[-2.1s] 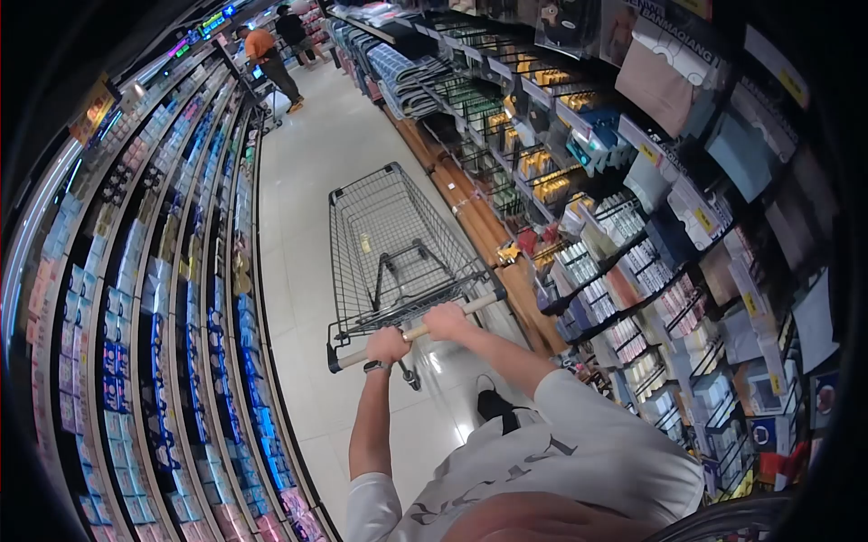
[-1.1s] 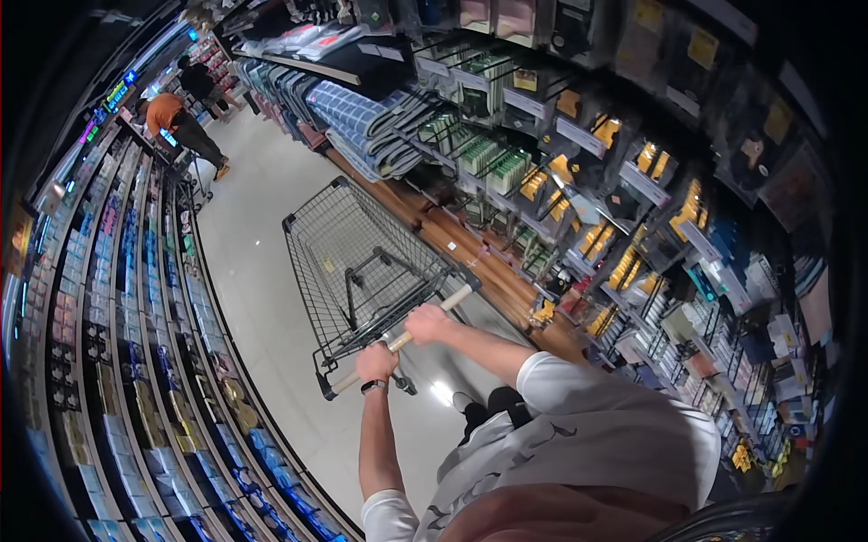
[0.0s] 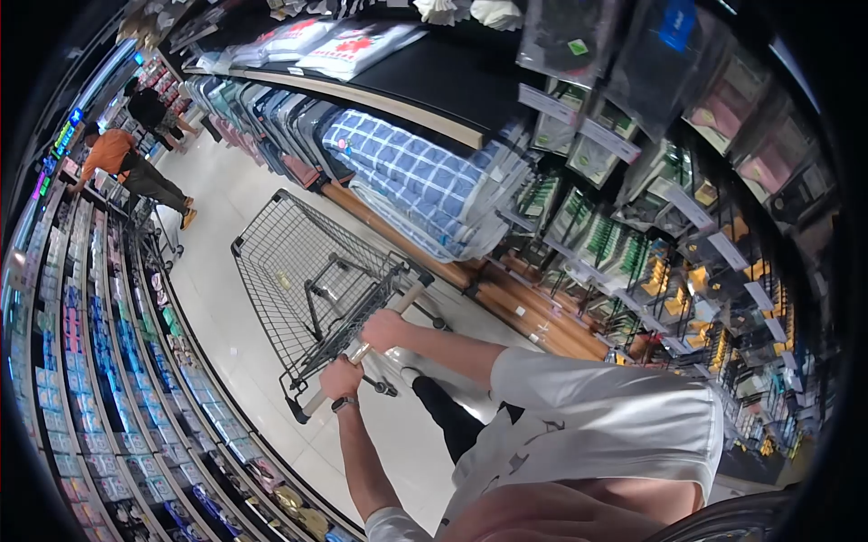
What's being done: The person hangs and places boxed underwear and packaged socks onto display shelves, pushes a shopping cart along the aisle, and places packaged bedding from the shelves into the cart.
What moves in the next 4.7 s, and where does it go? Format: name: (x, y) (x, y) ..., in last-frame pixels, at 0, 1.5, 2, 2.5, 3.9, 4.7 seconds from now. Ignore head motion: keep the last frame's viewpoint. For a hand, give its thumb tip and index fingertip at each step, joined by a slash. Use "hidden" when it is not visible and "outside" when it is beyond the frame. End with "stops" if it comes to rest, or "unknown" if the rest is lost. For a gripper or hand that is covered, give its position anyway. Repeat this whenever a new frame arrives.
metal shopping cart: (323, 295) (238, 193) (221, 175) (220, 162) (212, 145) (212, 145)
white mosquito net package with red flowers: (252, 51) (252, 51) (252, 51) (251, 41) (230, 84) (204, 109)
left hand: (355, 360)/(346, 364) (232, 205)/(228, 208) (216, 176)/(213, 180) (216, 166)/(212, 169) (204, 85)/(220, 80) (173, 119)/(168, 120)
right hand: (380, 344)/(378, 340) (246, 192)/(247, 191) (228, 166)/(228, 166) (240, 61)/(236, 53) (236, 73)/(248, 68) (228, 88)/(241, 75)

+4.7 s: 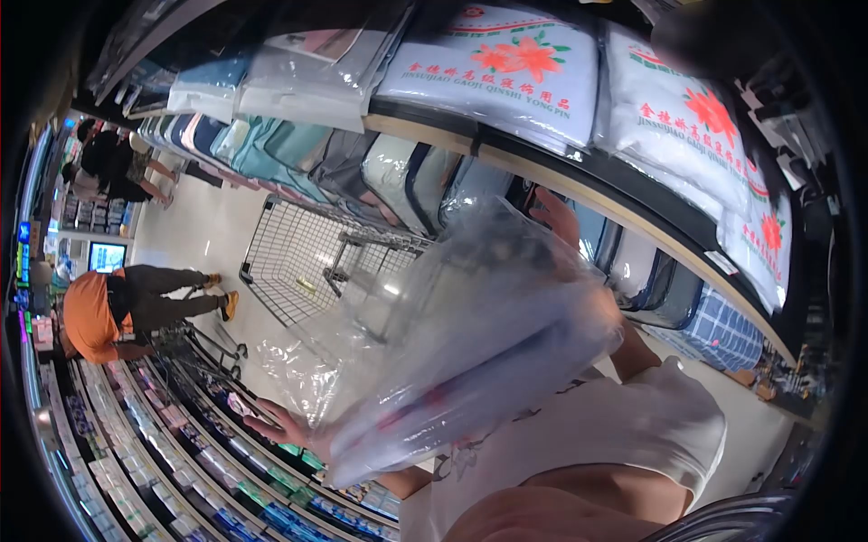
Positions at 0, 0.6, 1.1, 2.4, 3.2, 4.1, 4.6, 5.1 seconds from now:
white mosquito net package with red flowers: (454, 352) (372, 343) (371, 348) (419, 429) (347, 315) (359, 280) (358, 292) (358, 292)
gray bedding package with pink picture: (315, 68) (315, 68) (315, 68) (315, 68) (315, 68) (315, 68) (312, 50) (225, 99)
left hand: (310, 406)/(265, 390) (308, 411)/(288, 397) (299, 365)/(312, 350) (344, 473)/(349, 447) (280, 310)/(288, 299) (275, 298)/(282, 296) (205, 239)/(210, 236) (161, 221)/(174, 214)
right hand: (521, 260)/(535, 197) (393, 304)/(386, 285) (385, 320)/(384, 310) (436, 496)/(442, 483) (333, 343)/(343, 336) (323, 309)/(327, 305) (278, 85)/(281, 94) (194, 137)/(191, 153)

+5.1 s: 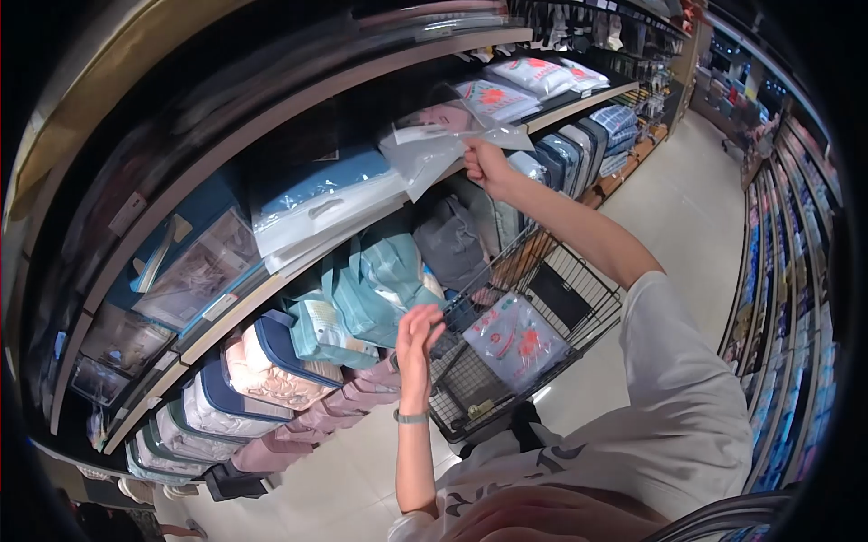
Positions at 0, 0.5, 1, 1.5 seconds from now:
gray bedding package with pink picture: (441, 135) (483, 164) (487, 178) (512, 191)
left hand: (422, 320)/(425, 306) (480, 205)/(482, 203) (430, 219)/(452, 211) (544, 232)/(515, 229)
right hand: (465, 141)/(473, 150) (534, 210)/(527, 223) (541, 189)/(532, 184) (558, 212)/(559, 181)

